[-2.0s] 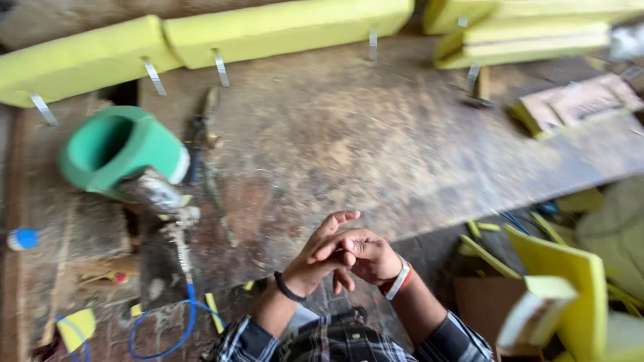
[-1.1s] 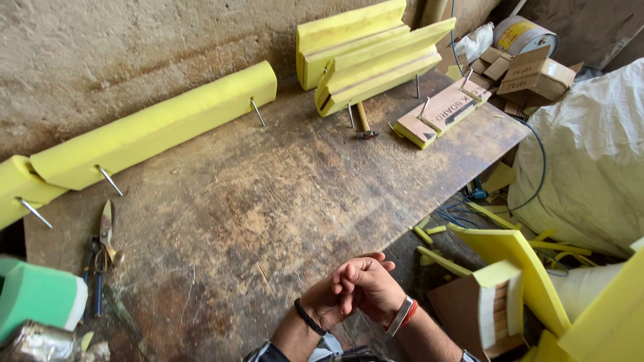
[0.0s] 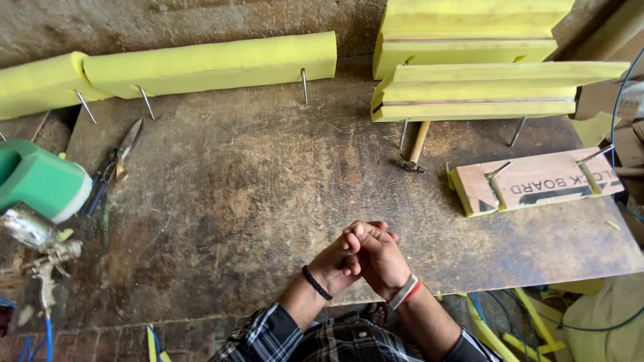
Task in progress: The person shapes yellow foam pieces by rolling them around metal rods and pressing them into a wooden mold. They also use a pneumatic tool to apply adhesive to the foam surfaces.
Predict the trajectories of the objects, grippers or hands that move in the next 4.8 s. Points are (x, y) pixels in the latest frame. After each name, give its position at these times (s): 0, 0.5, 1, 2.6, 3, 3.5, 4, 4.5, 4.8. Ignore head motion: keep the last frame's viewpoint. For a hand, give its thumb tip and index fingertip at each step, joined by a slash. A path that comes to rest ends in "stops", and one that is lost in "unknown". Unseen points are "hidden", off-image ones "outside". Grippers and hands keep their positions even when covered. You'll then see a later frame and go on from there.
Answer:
yellow foam-covered board with two metal rods: (468, 35) (468, 35) (468, 35) (506, 27) outside outside (245, 168) (249, 230) (256, 232)
left hand: (356, 231)/(384, 227) (382, 220)/(393, 220) (411, 196)/(410, 199) (456, 22)/outside outside outside (65, 250)/(11, 201) (134, 279)/(118, 253) (149, 280)/(137, 252)
right hand: (361, 225)/(351, 239) (374, 208)/(361, 227) (413, 181)/(391, 196) unknown

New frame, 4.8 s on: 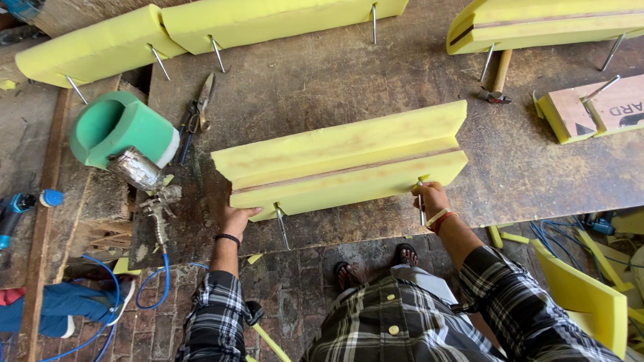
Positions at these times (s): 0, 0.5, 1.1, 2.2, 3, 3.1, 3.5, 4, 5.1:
yellow foam-covered board with two metal rods: (344, 166) (359, 150) (375, 142) (411, 116) (400, 117) (397, 116) (380, 124) (370, 131) (357, 140)
left hand: (263, 205)/(246, 182) (393, 154)/(386, 130) (429, 115)/(423, 101) (425, 148)/(427, 122) (425, 132)/(427, 117) (424, 130)/(426, 117) (424, 126)/(428, 121) (437, 136)/(432, 116) (394, 139)/(390, 119)
right hand: (411, 184)/(416, 181) (411, 178)/(411, 181) (446, 180)/(448, 177) (457, 148)/(455, 104) (438, 127)/(434, 117) (439, 127)/(433, 114) (437, 130)/(437, 117) (443, 136)/(443, 113) (402, 133)/(404, 124)

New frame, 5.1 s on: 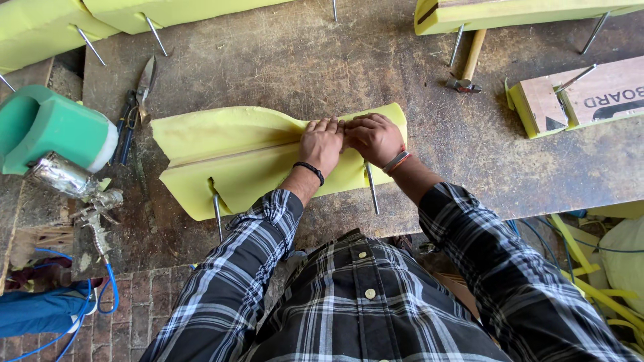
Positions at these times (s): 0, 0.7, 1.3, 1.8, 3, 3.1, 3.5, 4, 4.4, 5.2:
left hand: (342, 144)/(339, 122) (341, 146)/(340, 116) (337, 150)/(335, 118) (312, 157)/(299, 114) (304, 143)/(300, 120) (304, 145)/(299, 120) (307, 147)/(300, 120) (304, 144)/(298, 118) (306, 146)/(299, 118) (259, 136)/(247, 128)
right hand: (346, 142)/(347, 132) (355, 135)/(354, 129) (366, 139)/(363, 124) (349, 146)/(353, 114) (312, 138)/(313, 131) (312, 136)/(313, 130) (321, 134)/(321, 127) (327, 149)/(321, 120) (330, 131)/(330, 125) (303, 158)/(299, 127)

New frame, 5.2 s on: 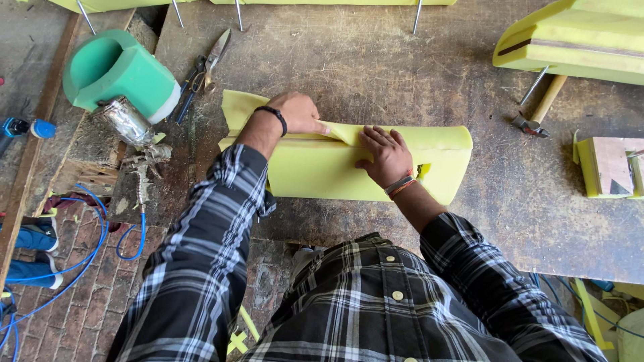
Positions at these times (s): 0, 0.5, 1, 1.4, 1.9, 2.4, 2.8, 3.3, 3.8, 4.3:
left hand: (325, 135)/(313, 123) (314, 148)/(313, 128) (309, 137)/(315, 129) (311, 152)/(309, 136) (316, 152)/(313, 126) (315, 153)/(313, 129) (314, 154)/(313, 130) (312, 156)/(314, 133) (311, 151)/(313, 129) (287, 126)/(290, 105)
right hand: (357, 165)/(362, 135) (333, 156)/(332, 117) (323, 145)/(324, 133) (318, 138)/(318, 133) (331, 141)/(332, 135) (345, 144)/(344, 140) (337, 153)/(337, 143) (386, 165)/(408, 123) (380, 157)/(404, 119) (322, 165)/(320, 118)

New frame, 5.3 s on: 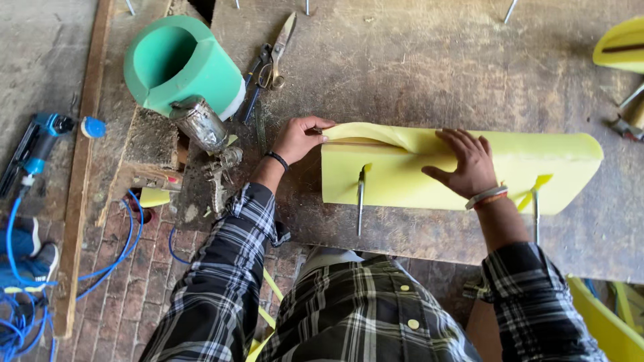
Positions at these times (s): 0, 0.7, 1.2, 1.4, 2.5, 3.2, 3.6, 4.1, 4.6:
yellow foam-covered board with two metal rods: (455, 171) (449, 177) (441, 176) (443, 177) (447, 179) (450, 180) stops
left hand: (326, 139)/(332, 126) (332, 150)/(337, 149) (329, 168)/(336, 154) (335, 171)/(337, 154) (352, 175)/(349, 152) (361, 180)/(358, 152) (370, 160)/(372, 157) (379, 164)/(378, 153) (384, 179)/(383, 153)
right hand: (423, 172)/(437, 133) (348, 174)/(354, 147) (349, 166)/(353, 152) (351, 167)/(355, 154) (365, 171)/(365, 146) (377, 169)/(378, 149) (382, 170)/(384, 153) (379, 166)/(381, 159) (399, 176)/(403, 150)

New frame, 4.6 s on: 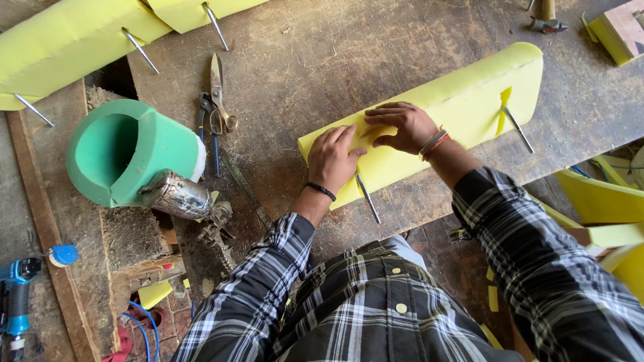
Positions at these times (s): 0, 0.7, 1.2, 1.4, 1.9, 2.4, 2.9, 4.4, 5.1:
left hand: (363, 151)/(351, 130) (365, 139)/(361, 135) (354, 131)/(357, 130) (368, 134)/(358, 120) (372, 133)/(370, 124) (380, 127)/(380, 124) (428, 131)/(409, 95) (429, 146)/(417, 101) (431, 149)/(415, 107)
right hand: (375, 143)/(367, 118) (375, 136)/(370, 121) (369, 123)/(370, 120) (372, 126)/(369, 120) (390, 128)/(381, 111) (407, 133)/(398, 99) (446, 116)/(440, 97) (459, 82)/(468, 57) (495, 62)/(500, 76)

